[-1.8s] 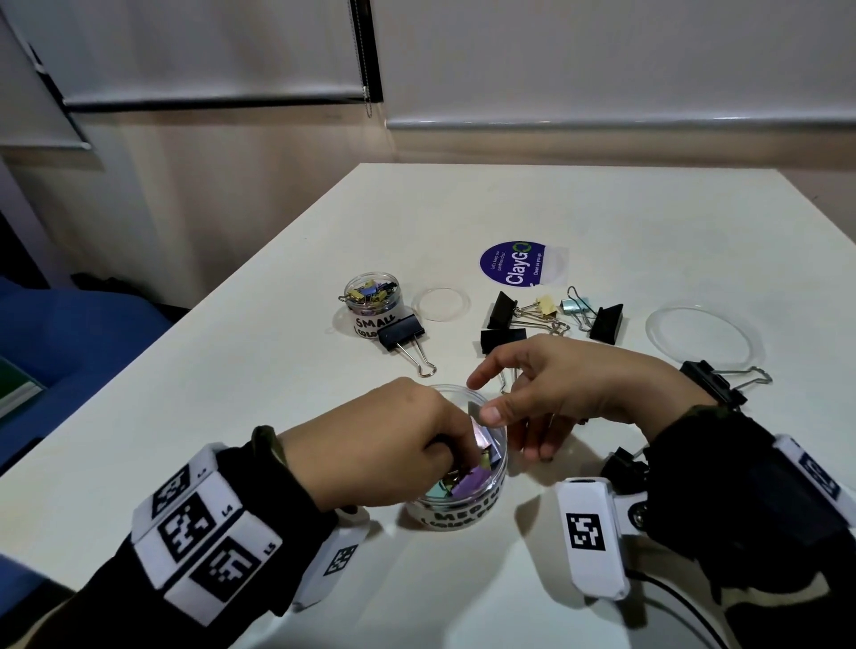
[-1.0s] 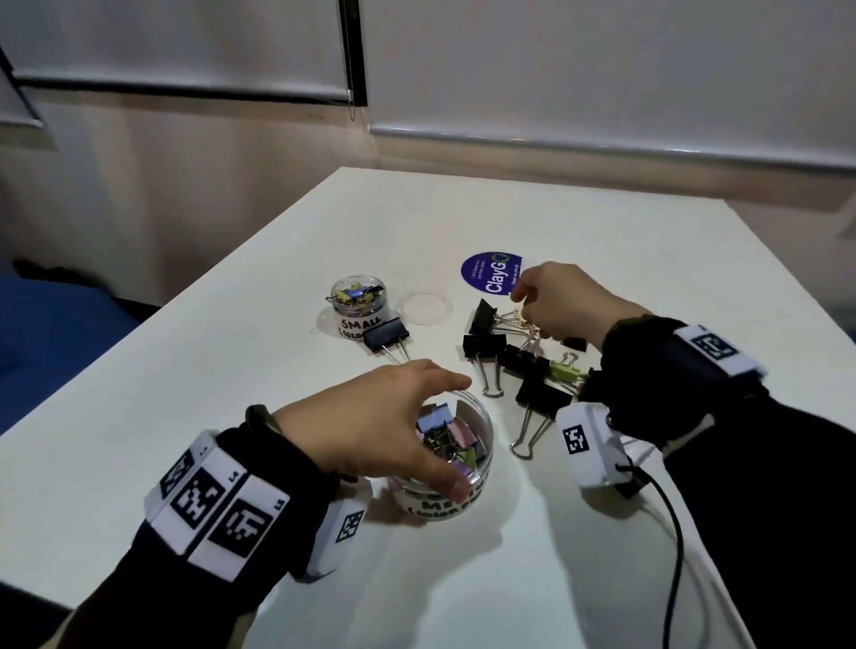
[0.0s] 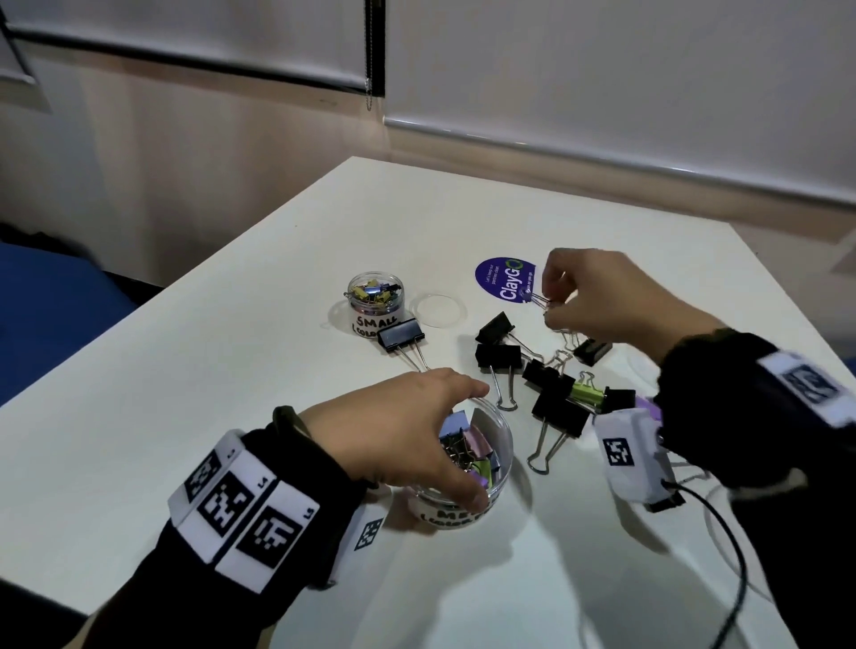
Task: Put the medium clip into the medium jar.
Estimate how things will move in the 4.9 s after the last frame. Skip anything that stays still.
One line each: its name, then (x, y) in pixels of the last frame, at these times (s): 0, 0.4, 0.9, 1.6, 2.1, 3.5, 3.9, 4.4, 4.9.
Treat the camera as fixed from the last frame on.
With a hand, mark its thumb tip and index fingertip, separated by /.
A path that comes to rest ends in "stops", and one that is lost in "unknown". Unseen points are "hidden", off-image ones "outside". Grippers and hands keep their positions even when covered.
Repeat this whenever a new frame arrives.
pale yellow medium binder clip: (551, 304) (480, 446) (508, 453) stops
lime green medium binder clip: (587, 393) (587, 393) (587, 393) (597, 351) (475, 421) (489, 422) stops
light teal medium binder clip: (564, 326) (564, 326) (564, 326) (564, 326) (564, 326) (560, 324) (536, 340) (494, 367) (431, 407)
left hand: (487, 500)/(496, 376) (457, 503)/(470, 363) (463, 496)/(475, 370) (466, 497)/(475, 369) (468, 494)/(478, 384) (470, 498)/(460, 457) (474, 498)/(473, 424) (469, 509)/(436, 461) (437, 499)/(454, 386)
right hand: (556, 312)/(546, 296) (486, 445)/(462, 441) (605, 373)/(593, 359) (601, 345)/(580, 338) (471, 403)/(446, 385) (572, 349)/(573, 333) (560, 323)/(567, 326) (544, 299)/(554, 282) (429, 417)/(447, 385)

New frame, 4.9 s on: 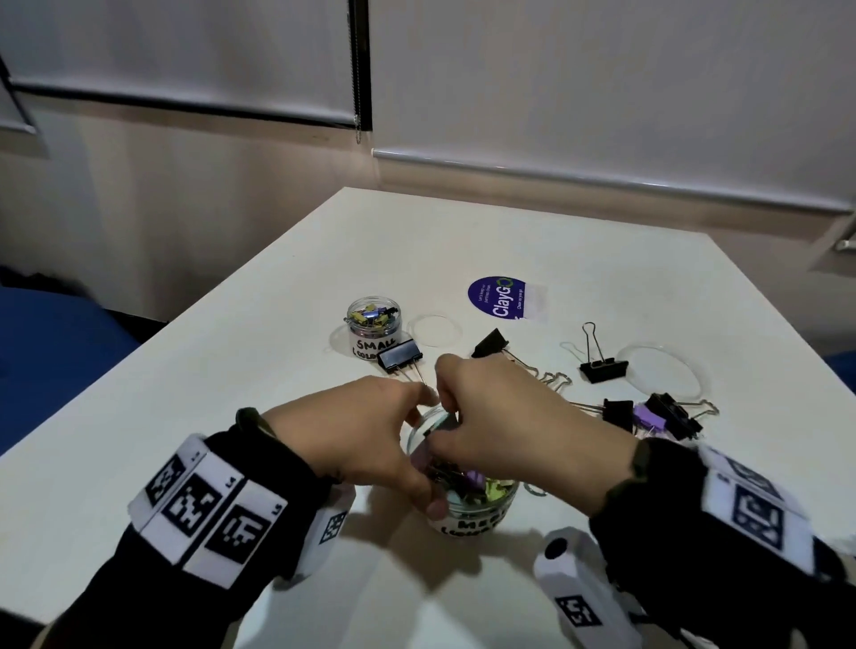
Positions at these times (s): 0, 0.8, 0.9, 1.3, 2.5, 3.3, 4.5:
clear jar labeled MEDIUM: (468, 487) (468, 487) (468, 487) (468, 487) (468, 487) (487, 474) (348, 380)
light teal medium binder clip: (431, 423) (333, 359) stops
purple medium binder clip: (649, 416) (649, 416) (652, 428) hidden hidden (502, 463) hidden
left hand: (442, 511)/(452, 402) (492, 509)/(491, 381) (494, 508)/(493, 380) (488, 509)/(491, 382) (472, 508)/(468, 442) (501, 521)/(509, 395) (468, 432)/(487, 361)
right hand: (429, 433)/(445, 401) (664, 407)/(649, 413) (670, 426)/(647, 432) (645, 426)/(638, 423) (466, 462)/(451, 451) (505, 452)/(503, 452) (531, 531)/(523, 476)

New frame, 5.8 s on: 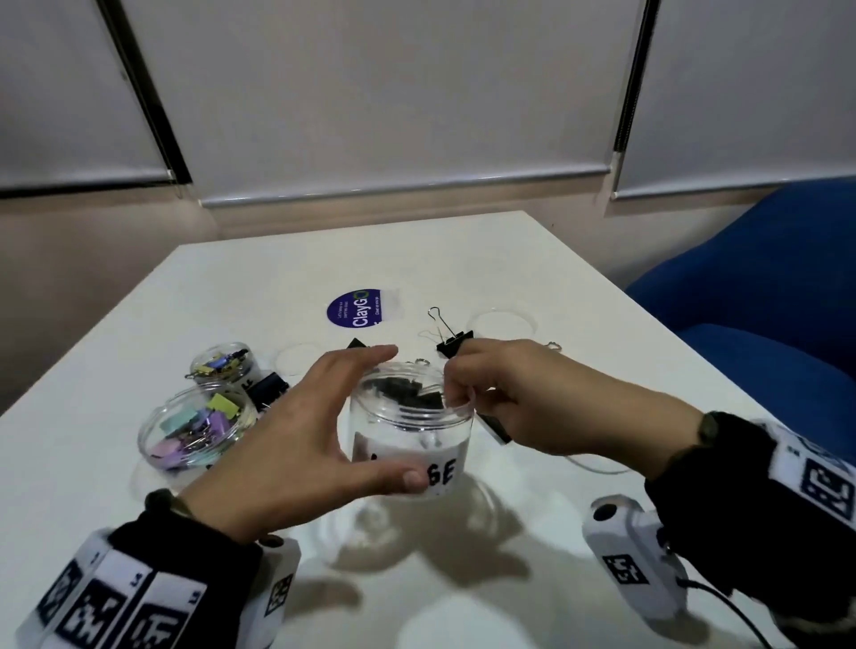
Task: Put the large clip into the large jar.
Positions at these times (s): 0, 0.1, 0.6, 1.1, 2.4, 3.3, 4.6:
clear jar labeled LARGE: (412, 431) (398, 475) (327, 476) (339, 469) stops
large black binder clip: hidden hidden (416, 408) (385, 347) (327, 457) (333, 466) (333, 466)
large black binder clip: (434, 381) (434, 381) (434, 381) (434, 381) (460, 385) (368, 442) (378, 456)
large black binder clip: (495, 427) (495, 427) (495, 427) (495, 427) (495, 427) hidden (440, 339)
left hand: (423, 494)/(404, 344) (397, 513)/(381, 348) (356, 503)/(335, 386) (353, 500)/(329, 369) (351, 494)/(341, 467) (362, 497)/(345, 410) (375, 522)/(372, 440)
right hand: (495, 394)/(454, 412) (466, 399)/(426, 425) (415, 422)/(408, 391) (375, 369)/(367, 345) (472, 396)/(448, 374) (375, 425)/(335, 458) (430, 367)/(410, 344)

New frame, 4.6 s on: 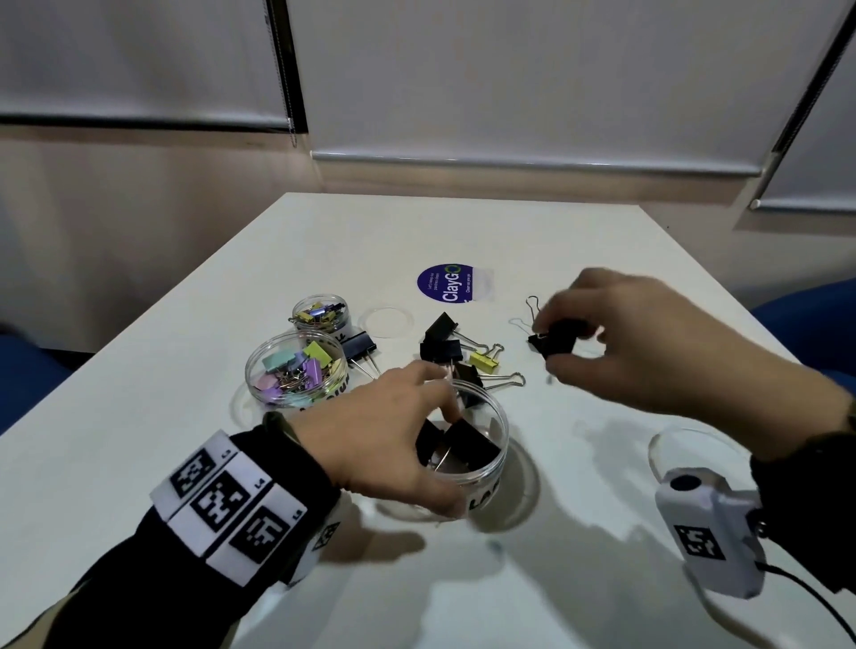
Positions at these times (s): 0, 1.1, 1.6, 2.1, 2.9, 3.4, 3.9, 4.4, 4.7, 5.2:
clear jar labeled MEDIUM: (297, 377) (297, 377) (297, 377) (297, 377) (297, 377) (297, 377) (309, 382) (312, 384) (313, 384) (283, 369)
yellow medium binder clip: (484, 361) (484, 361) (484, 361) (484, 361) (484, 361) (483, 365) (485, 368) (338, 333) (310, 384) hidden
large black binder clip: (562, 336) (449, 458) (449, 458) hidden hidden hidden hidden hidden hidden hidden
large black binder clip: (468, 384) (468, 384) (477, 389) (426, 418) (421, 448) hidden hidden hidden hidden hidden
left hand: (463, 509)/(463, 423) (458, 500)/(463, 364) (459, 494)/(465, 364) (442, 507)/(449, 403) (444, 507)/(448, 397) (417, 480)/(421, 386) (328, 405)/(287, 343) (331, 401)/(292, 349) (322, 404)/(289, 337) (398, 468)/(400, 359)
right hand: (547, 364)/(526, 334) (512, 361)/(488, 349) (472, 409)/(453, 376) (467, 443)/(404, 400) (431, 459)/(411, 451) (504, 382)/(473, 360) (478, 394)/(472, 384) (332, 350)/(319, 329) (342, 347)/(344, 340) (452, 373)/(414, 361)

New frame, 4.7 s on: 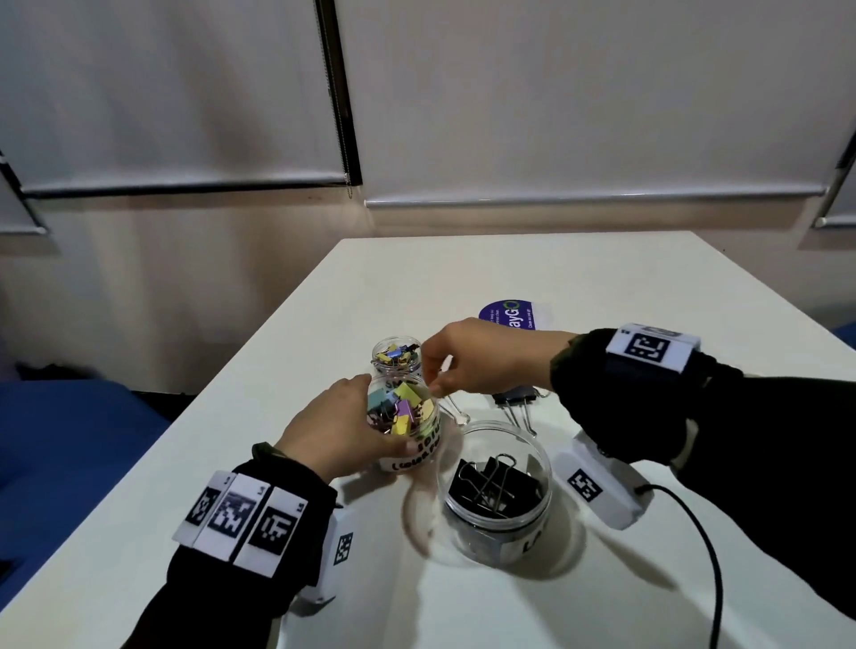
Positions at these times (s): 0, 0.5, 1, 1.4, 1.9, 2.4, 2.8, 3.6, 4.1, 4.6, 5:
large black binder clip: (515, 395) (512, 402) (556, 386) (537, 447) (538, 482) (538, 482) (538, 482) hidden hidden hidden hidden
large black binder clip: (639, 375) (639, 375) (639, 375) (639, 375) (626, 381) (618, 385) (609, 403) (517, 408) (504, 439) (504, 461) (500, 461)
left hand: (413, 443)/(374, 379) (513, 510)/(494, 400) (511, 531)/(483, 403) (510, 537)/(486, 406) (511, 537)/(485, 407) (520, 531)/(497, 405) (526, 527)/(500, 401) (508, 400)/(518, 402) (508, 443)/(519, 433) (510, 473)/(514, 449) (501, 466)/(501, 454)
right hand: (430, 388)/(429, 380) (530, 410)/(490, 398) (557, 406)/(532, 364) (523, 476)/(519, 441) (539, 409)/(535, 401) (636, 408)/(598, 374) (621, 414)/(600, 396) (533, 396)/(511, 353) (543, 441)/(540, 439) (513, 497)/(509, 486) (538, 446)/(516, 432)

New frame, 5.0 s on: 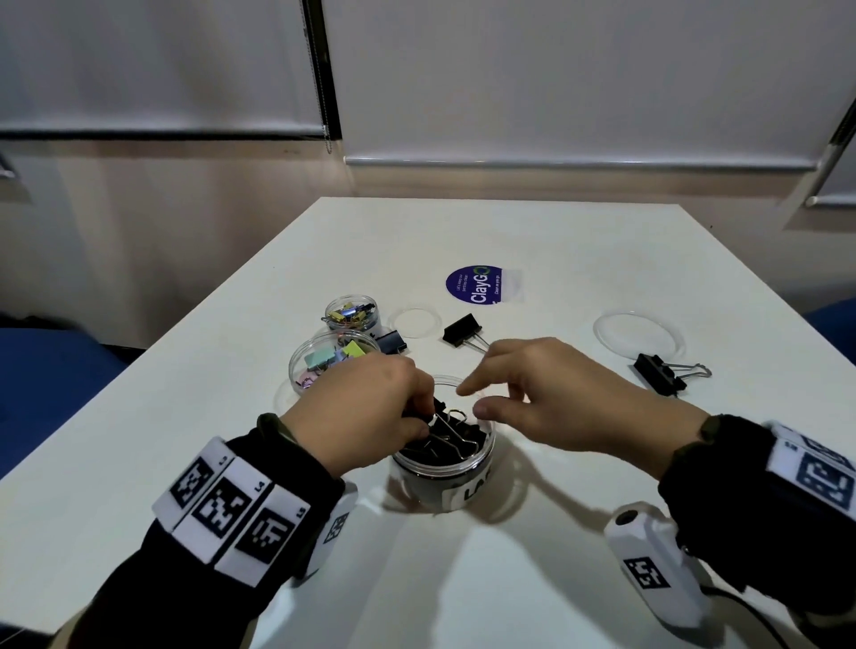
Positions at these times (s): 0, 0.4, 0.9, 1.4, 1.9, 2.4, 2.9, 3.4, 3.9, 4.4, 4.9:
large black binder clip: (461, 331) (461, 331) (461, 331) (461, 331) (460, 333) (495, 331) (500, 320) (471, 356) (461, 405) (470, 422) (470, 419)
left hand: (432, 425)/(434, 413) (449, 447)/(471, 429) (438, 429)/(462, 431) (427, 375)/(435, 368) (406, 379)/(405, 351) (444, 377)/(433, 358) (453, 489)/(443, 360) (453, 486)/(443, 363) (453, 487)/(454, 381) (453, 485)/(447, 371) (455, 485)/(455, 385)
right hand: (467, 406)/(449, 392) (480, 411)/(466, 404) (477, 435)/(458, 448) (497, 402)/(487, 388) (491, 360)/(455, 313) (490, 346)/(481, 321) (497, 315)/(487, 315) (464, 346)/(445, 341) (455, 398)/(425, 377) (458, 426)/(447, 407) (468, 446)/(430, 396)

